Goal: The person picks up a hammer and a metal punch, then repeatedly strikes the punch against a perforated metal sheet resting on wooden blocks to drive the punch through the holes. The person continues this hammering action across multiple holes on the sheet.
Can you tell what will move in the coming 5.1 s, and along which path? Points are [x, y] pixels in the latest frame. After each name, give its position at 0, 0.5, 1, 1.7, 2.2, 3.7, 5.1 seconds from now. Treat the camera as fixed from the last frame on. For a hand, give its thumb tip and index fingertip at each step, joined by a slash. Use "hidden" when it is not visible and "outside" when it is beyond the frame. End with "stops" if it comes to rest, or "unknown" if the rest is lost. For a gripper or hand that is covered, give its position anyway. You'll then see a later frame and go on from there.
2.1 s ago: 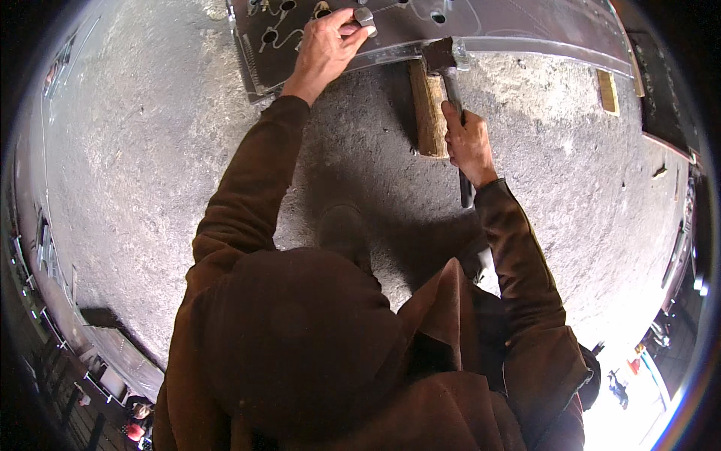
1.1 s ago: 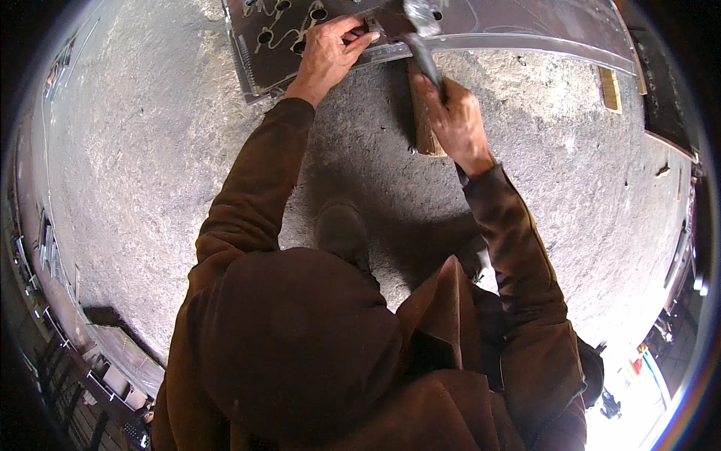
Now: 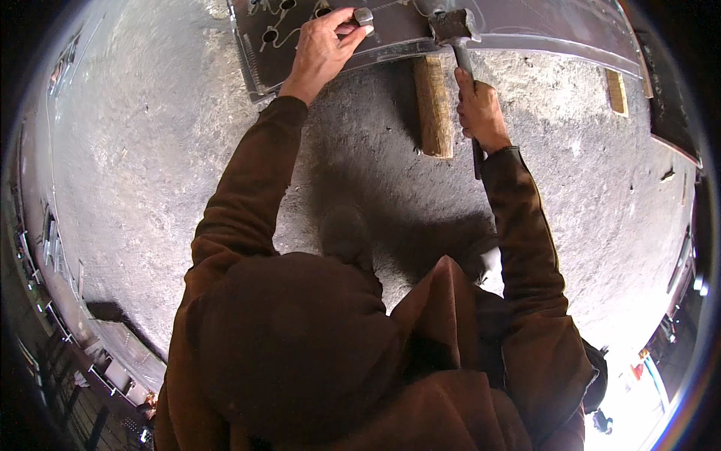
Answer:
square-headed steel hammer: [455, 36] [455, 35] [420, 18] [428, 19] [444, 32] [402, 24] [450, 23]
square steel punch: [362, 19] [375, 26] [374, 21] [383, 25] [372, 18] [368, 33] outside
left hand: [373, 27]/[364, 16] [380, 33]/[372, 20] [387, 34]/[374, 22] [385, 28]/[373, 22] [376, 26]/[366, 9] [386, 38]/[378, 23] outside
right hand: [459, 70]/[463, 106] [454, 71]/[465, 103] [436, 67]/[448, 91] [440, 66]/[448, 78] [450, 67]/[461, 103] [422, 73]/[440, 90] [456, 59]/[467, 91]

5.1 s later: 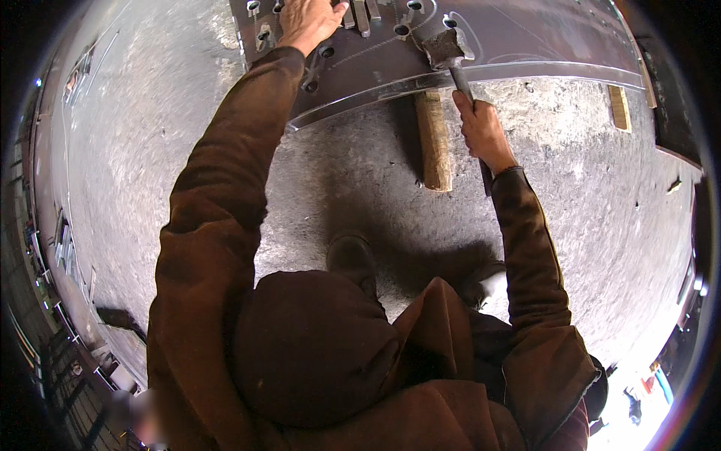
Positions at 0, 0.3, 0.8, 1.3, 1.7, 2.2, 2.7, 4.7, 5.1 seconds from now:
square-headed steel hammer: [449, 56] [453, 59] [459, 58] [459, 59] [459, 59] [440, 50] [425, 67] [414, 63] [640, 89]
square steel punch: [335, 5] hidden hidden hidden hidden hidden [300, 32] hidden hidden
square steel punch: [348, 16] [348, 21] [358, 46] [384, 58] [385, 61] [387, 66] [384, 74] [377, 66] [381, 63]
left hand: [343, 1]/[323, 5] [352, 9]/[333, 10] [364, 47]/[367, 45] [391, 70]/[383, 60] [391, 72]/[384, 62] [392, 75]/[387, 63] [399, 80]/[391, 67] [393, 73]/[385, 62] [394, 72]/[383, 65]
right hand: [456, 93]/[467, 124] [455, 94]/[466, 125] [457, 91]/[468, 120] [456, 90]/[467, 120] [455, 93]/[466, 122] [438, 109]/[446, 131] [447, 113]/[451, 114] [425, 114]/[440, 137] unknown

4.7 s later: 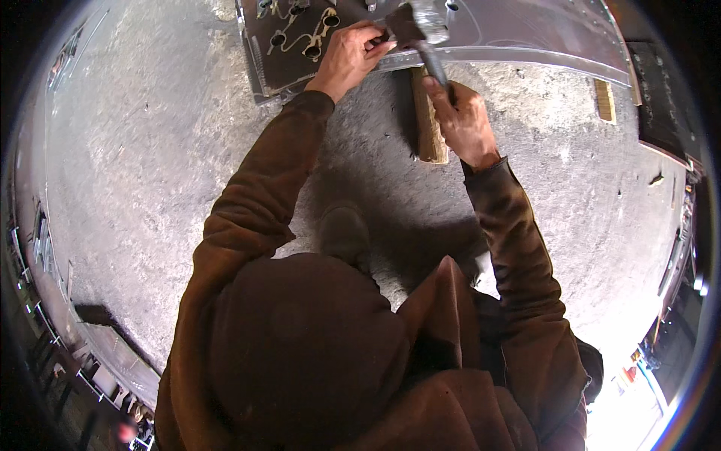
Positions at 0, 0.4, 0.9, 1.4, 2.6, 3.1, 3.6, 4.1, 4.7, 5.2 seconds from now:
square-headed steel hammer: [418, 35] [638, 50] [443, 37] [444, 47] [421, 18] [539, 18] [446, 48] [444, 48] [437, 42] [618, 64]
square steel punch: [381, 36] [387, 34] [387, 22] [379, 30] [385, 35] [400, 34] [383, 23] [384, 29] [389, 34] [388, 38]
left hand: [393, 45]/[386, 35] [394, 45]/[383, 39] [390, 42]/[382, 31] [385, 39]/[379, 27] [392, 45]/[383, 36] [399, 48]/[389, 38] [390, 29]/[381, 24] [391, 41]/[381, 33] stops

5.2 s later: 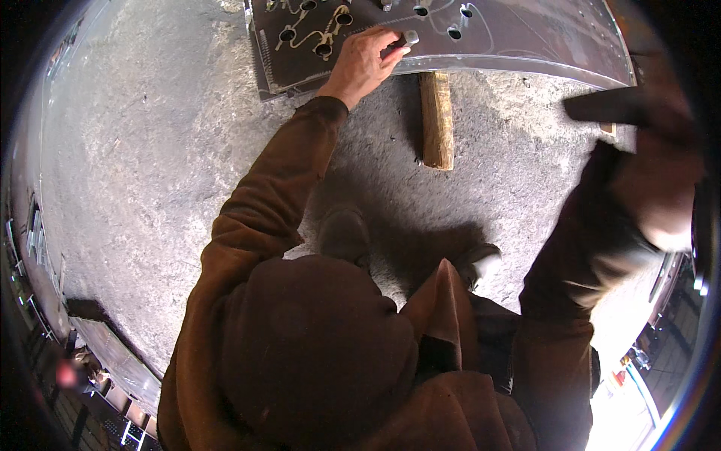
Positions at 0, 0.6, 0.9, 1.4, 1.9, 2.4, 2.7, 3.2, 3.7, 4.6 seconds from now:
square-headed steel hammer: [642, 107] [473, 50] [472, 55] [471, 56] [468, 55] [468, 53] [469, 54] [470, 55] [470, 56] [565, 29]
square steel punch: [406, 41] [353, 12] outside hidden hidden hidden hidden [317, 3] stops
square steel punch: outside outside outside outside outside outside [407, 9] [410, 29] [414, 32] [408, 42]
left hand: [407, 49]/[404, 39] [367, 14]/[355, 14] outside/[301, 0] outside outside outside [408, 9]/[411, 12] [415, 42]/[403, 36] [420, 40]/[408, 36] [412, 51]/[407, 41]
right hand: [665, 109]/[628, 107] [472, 81]/[475, 113] [466, 86]/[472, 116] [466, 87]/[473, 118] [463, 88]/[471, 119] [462, 85]/[470, 117] [463, 86]/[471, 117] [462, 86]/[473, 119] [463, 87]/[474, 120] [531, 71]/[524, 96]

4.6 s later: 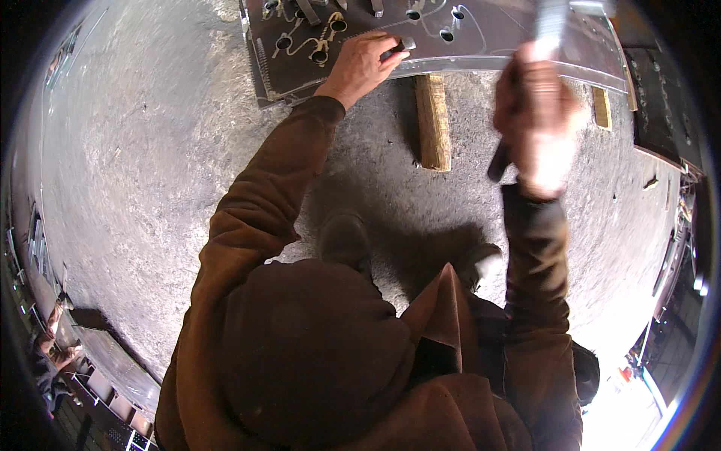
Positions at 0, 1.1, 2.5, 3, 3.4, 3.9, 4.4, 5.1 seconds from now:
square-headed steel hammer: [552, 23] [459, 57] [580, 70] [452, 58] [453, 58] [447, 53] [455, 57] [464, 61]
square steel punch: [401, 46] [402, 39] [405, 45] [392, 35] [401, 40] [405, 38] [399, 37] [396, 30]
left hand: [406, 55]/[401, 45] [407, 52]/[401, 38] [413, 51]/[405, 42] [399, 46]/[393, 33] [408, 52]/[402, 39] [412, 50]/[401, 40] [402, 51]/[391, 41] [401, 42]/[393, 28]
right hand: [521, 66]/[516, 93] [453, 92]/[459, 118] [488, 84]/[488, 99] [451, 91]/[454, 124] [450, 91]/[456, 123] [451, 91]/[454, 121] [601, 85]/[587, 90] [458, 96]/[466, 127]

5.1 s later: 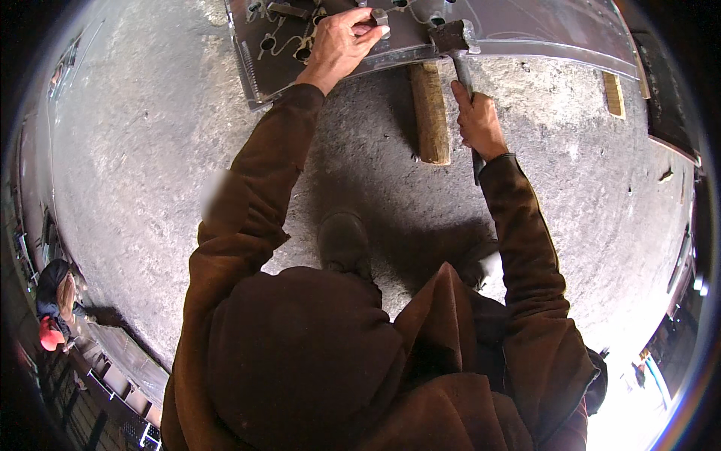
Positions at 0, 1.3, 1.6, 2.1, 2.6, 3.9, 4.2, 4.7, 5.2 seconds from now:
square-headed steel hammer: [455, 45] hidden [447, 21] [449, 43] [449, 41] [445, 41] [425, 28] [446, 37] [460, 43]
square steel punch: outside outside outside outside [376, 7] [400, 22] [387, 31] [402, 27] [390, 17]
left hand: [385, 30]/[376, 17] [392, 41]/[384, 32] [384, 30]/[373, 24] outside [366, 1]/[372, 1] [404, 31]/[398, 20] [405, 40]/[392, 28] [406, 42]/[397, 33] [399, 34]/[389, 28]
right hand: [451, 83]/[463, 116] [573, 45]/[553, 61] [449, 73]/[455, 102] [446, 77]/[451, 115] [445, 78]/[456, 111] [445, 88]/[449, 113] [441, 85]/[451, 100] [580, 71]/[563, 58] [456, 85]/[466, 108]

